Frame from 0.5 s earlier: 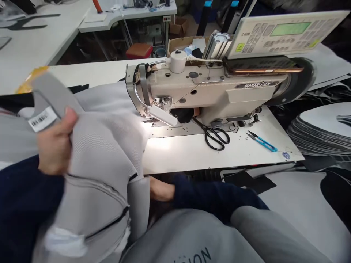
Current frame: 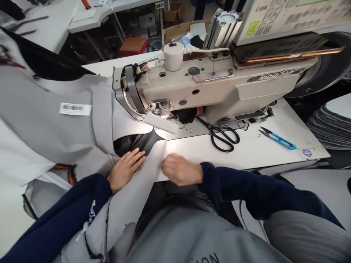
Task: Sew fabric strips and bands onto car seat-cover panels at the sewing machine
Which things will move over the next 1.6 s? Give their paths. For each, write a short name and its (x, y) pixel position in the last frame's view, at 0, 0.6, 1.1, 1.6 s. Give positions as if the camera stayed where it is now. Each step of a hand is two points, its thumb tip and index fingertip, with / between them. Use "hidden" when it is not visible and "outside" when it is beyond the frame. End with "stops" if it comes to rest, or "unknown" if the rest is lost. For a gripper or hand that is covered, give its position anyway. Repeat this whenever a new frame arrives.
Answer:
grey and black car seat cover: (90, 142) (96, 155) (97, 158) (94, 139)
left hand: (140, 168)/(145, 159) (118, 135)/(120, 130) (114, 126)/(121, 123) (134, 146)/(136, 149)
right hand: (162, 174)/(161, 171) (150, 158)/(146, 155) (147, 158)/(140, 152) (144, 157)/(140, 148)

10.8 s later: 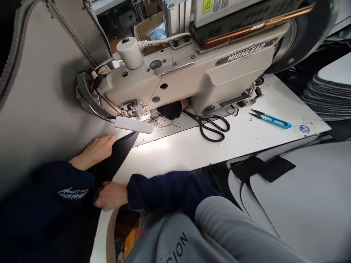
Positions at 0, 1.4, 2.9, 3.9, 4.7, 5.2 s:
grey and black car seat cover: (49, 117) (48, 141) (47, 143) (51, 144) (59, 142) (64, 132)
left hand: (107, 145)/(112, 146) (123, 146)/(134, 135) (134, 151)/(141, 138) (132, 166)/(142, 158) (134, 153)/(144, 144) (134, 146)/(144, 140)
right hand: (100, 205)/(104, 206) (134, 170)/(132, 162) (132, 212)/(131, 208) (132, 210)/(136, 207) (137, 188)/(138, 186) (132, 177)/(136, 175)

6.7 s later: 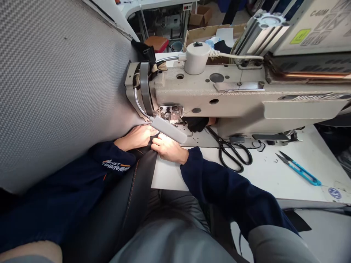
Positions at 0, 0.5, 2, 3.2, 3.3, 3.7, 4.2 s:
grey and black car seat cover: (69, 102) (67, 103) (72, 109) (64, 103) (61, 105) (71, 114) (74, 116)
left hand: (152, 135)/(155, 136) (154, 131)/(158, 132) (157, 138)/(157, 138) (101, 147)/(114, 151) (107, 154)/(117, 159) (134, 158)/(133, 157) (143, 142)/(149, 137)
right hand: (158, 147)/(155, 150) (155, 140)/(156, 144) (162, 165)/(160, 159) (157, 161)/(144, 153) (156, 159)/(145, 154) (157, 158)/(153, 150) (158, 153)/(154, 151)

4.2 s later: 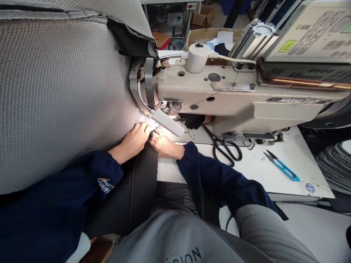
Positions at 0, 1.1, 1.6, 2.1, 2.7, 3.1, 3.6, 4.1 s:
grey and black car seat cover: (74, 106) (75, 104) (72, 107) (70, 106) (78, 104) (78, 121) (81, 131) (80, 139)
left hand: (142, 136)/(147, 132) (146, 137)/(151, 136) (154, 134)/(155, 132) (152, 137)/(158, 130) (101, 140)/(113, 133) (111, 169)/(125, 166) (128, 177)/(137, 173) (158, 143)/(158, 139)
right hand: (155, 147)/(152, 145) (159, 142)/(153, 140) (157, 153)/(153, 149) (164, 165)/(147, 166) (145, 169)/(137, 159) (148, 164)/(143, 158) (151, 162)/(151, 161) (157, 175)/(153, 166)

